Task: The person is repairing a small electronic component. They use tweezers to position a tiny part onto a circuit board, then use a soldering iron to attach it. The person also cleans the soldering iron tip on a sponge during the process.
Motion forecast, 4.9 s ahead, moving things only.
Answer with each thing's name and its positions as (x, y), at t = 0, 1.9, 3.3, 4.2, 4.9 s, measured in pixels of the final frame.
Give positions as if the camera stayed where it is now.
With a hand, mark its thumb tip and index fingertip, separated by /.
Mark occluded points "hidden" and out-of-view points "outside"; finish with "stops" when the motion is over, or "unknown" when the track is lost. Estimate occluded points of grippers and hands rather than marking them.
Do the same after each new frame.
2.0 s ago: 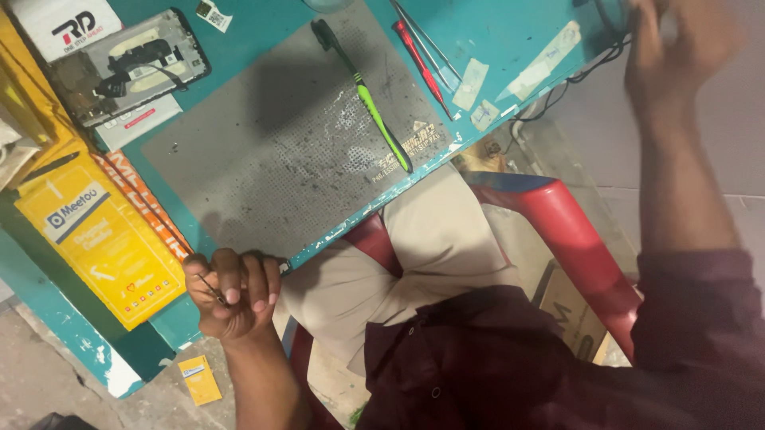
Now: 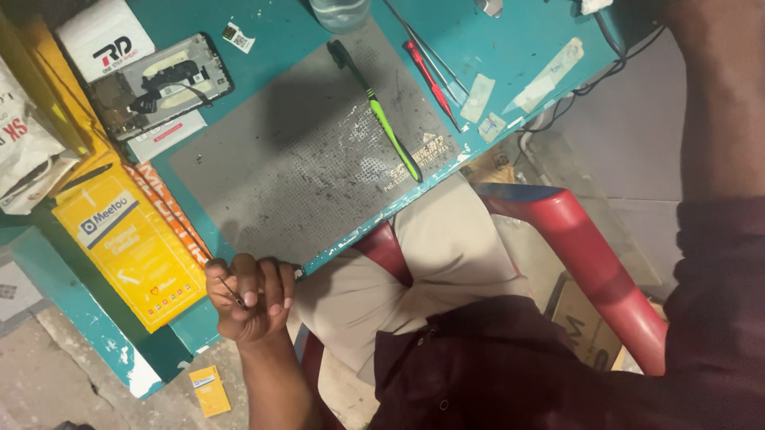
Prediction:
small circuit board: (233, 294) (232, 252) (291, 233) (291, 249) (294, 274)
green and black toothbrush: (379, 112) (379, 112) (354, 96) (377, 102) (377, 102)
left hand: (241, 313)/(221, 269) (251, 279)/(229, 236) (302, 255)/(280, 220) (303, 269)/(282, 235) (307, 295)/(284, 257)

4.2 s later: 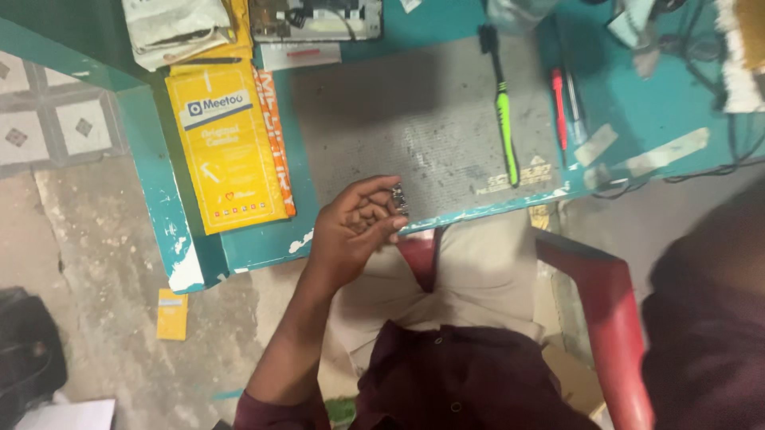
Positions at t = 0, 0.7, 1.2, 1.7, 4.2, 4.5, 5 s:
small circuit board: (398, 199) (398, 214) (402, 213) (404, 206) (391, 156) hidden hidden
square tub of yellow flux: hidden hidden hidden hidden hidden (487, 152) (434, 174)
square lid with blue label and white underside: hidden hidden hidden hidden hidden (510, 150) (447, 167)
left hand: (402, 223)/(395, 183) (402, 247)/(395, 202) (401, 243)/(396, 199) (403, 231)/(397, 188) (379, 173)/(382, 145) (451, 204)/(425, 134) (455, 199)/(425, 137)
right hand: (613, 76)/(635, 58) (620, 85)/(667, 54) unknown

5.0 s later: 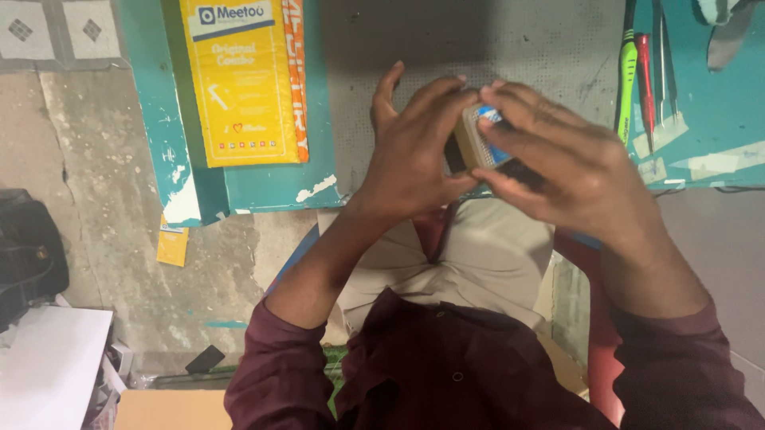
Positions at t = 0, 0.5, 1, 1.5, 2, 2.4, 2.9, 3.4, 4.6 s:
green and black toothbrush: (629, 62) (629, 62) (629, 62) (629, 62) (629, 62) (656, 70) (688, 46) (701, 19) (697, 49)
red screwdriver: (646, 81) (646, 81) (646, 81) (646, 81) (646, 81) (693, 65) (732, 41) (751, 21) hidden
square tub of yellow flux: (478, 137) (473, 121) (470, 133) (470, 141) (490, 123) (584, 13) (565, 29) (561, 25) (544, 46)
square lid with blue label and white underside: (494, 131) (489, 116) (488, 122) (494, 122) (574, 114) (562, 112) stops
left hand: (490, 170)/(475, 93) (494, 172)/(469, 81) (496, 174)/(482, 88) (487, 176)/(484, 93) (505, 161)/(477, 82) (582, 58)/outside (542, 80)/outside (543, 75)/outside (447, 138)/(441, 90)
right hand: (481, 171)/(490, 123) (493, 179)/(498, 138) (471, 164)/(479, 147) (497, 153)/(505, 137) (620, 89)/(628, 88) (622, 98)/(659, 86) (666, 85)/(692, 78) (697, 60)/(728, 42) unknown

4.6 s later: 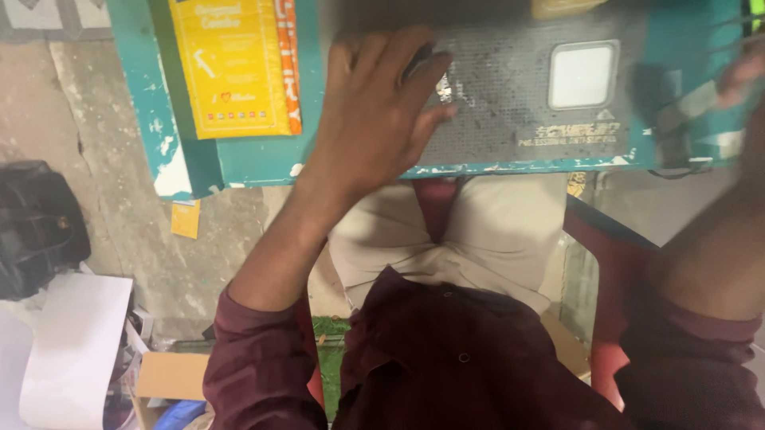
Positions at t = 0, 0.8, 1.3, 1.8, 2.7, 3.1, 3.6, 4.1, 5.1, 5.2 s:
small circuit board: (445, 87) (449, 106) (433, 116) (448, 108) (450, 104) (449, 91) (420, 70) (413, 66) (419, 69) (422, 71)
metal tweezers: hidden (551, 109) (564, 106) (547, 111) (545, 108) (626, 85) (662, 23) (658, 23) (642, 22) (642, 23)
left hand: (457, 109)/(452, 56) (448, 128)/(437, 81) (420, 109)/(425, 96) (443, 111)/(432, 79) (432, 115)/(433, 103) (436, 106)/(437, 88) (412, 80)/(409, 66) (412, 78)/(414, 58) (413, 83)/(417, 64) (416, 84)/(419, 64)

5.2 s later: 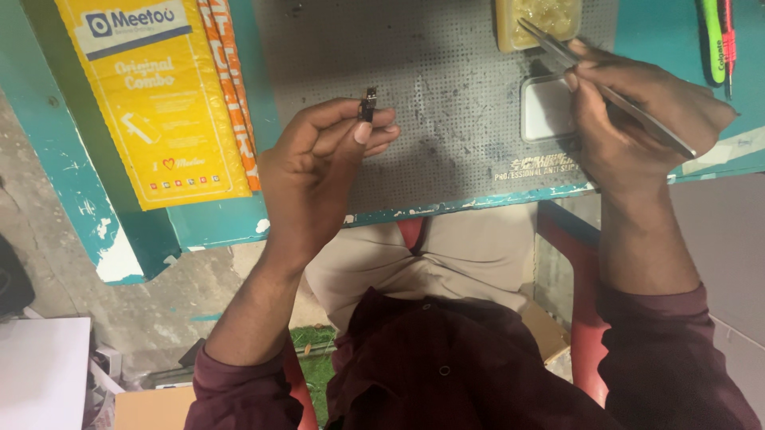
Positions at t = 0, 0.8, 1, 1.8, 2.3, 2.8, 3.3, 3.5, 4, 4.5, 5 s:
small circuit board: (368, 105) (373, 108) (369, 119) (363, 124) (359, 136) (354, 138) (354, 138) (353, 136) stops
metal tweezers: (610, 91) (586, 138) (510, 171) (493, 163) (501, 170) (483, 173) (489, 168) (492, 168) (476, 170) (460, 168) (467, 167)
left hand: (363, 131)/(364, 106) (363, 136)/(362, 110) (363, 152)/(363, 117) (355, 160)/(353, 129) (339, 153)/(347, 132) (335, 152)/(344, 135) (337, 153)/(348, 134) (337, 151)/(346, 133) (332, 152)/(349, 129) stops
right hand: (582, 71)/(586, 69) (563, 128)/(577, 132) (505, 179)/(522, 178) (480, 181)/(507, 188) (490, 179)/(516, 189) (473, 192)/(497, 195) (475, 184)/(501, 195) (477, 184)/(504, 194) (459, 196)/(484, 204) (452, 183)/(444, 198) (459, 193)/(453, 192)

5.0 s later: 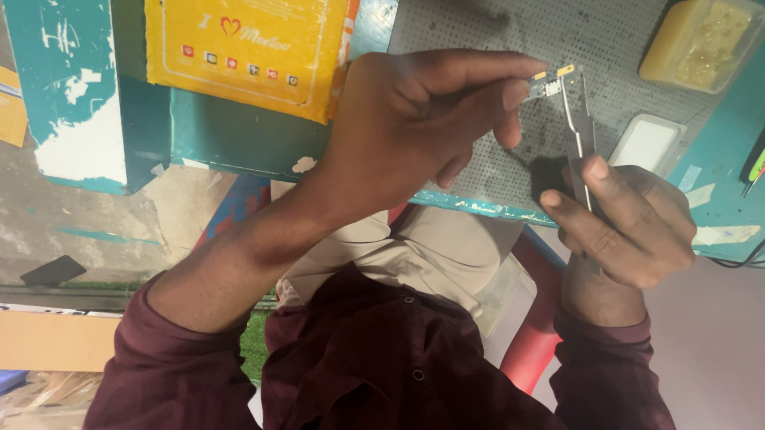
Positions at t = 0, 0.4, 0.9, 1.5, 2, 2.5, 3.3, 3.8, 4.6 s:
small circuit board: (552, 82) (552, 79) (556, 87) (558, 80) (556, 77) (558, 97) (565, 110) (567, 112) (564, 103)
metal tweezers: (583, 171) (591, 173) (589, 173) (593, 174) (638, 192) (625, 204) (635, 203) stops
left hand: (509, 96)/(529, 81) (508, 92)/(529, 78) (510, 103)/(539, 79) (508, 93)/(536, 72) (515, 98)/(530, 69) (527, 122)/(529, 99) (523, 133)/(524, 113) (524, 134)/(526, 114) (526, 126)/(528, 110)
right hand: (555, 194)/(554, 191) (567, 187)/(563, 196) (565, 180)/(562, 198) (567, 182)/(565, 203) (616, 222)/(664, 210) (602, 231)/(664, 198) (618, 234)/(678, 198) (623, 233)/(675, 197) (626, 237)/(676, 204)

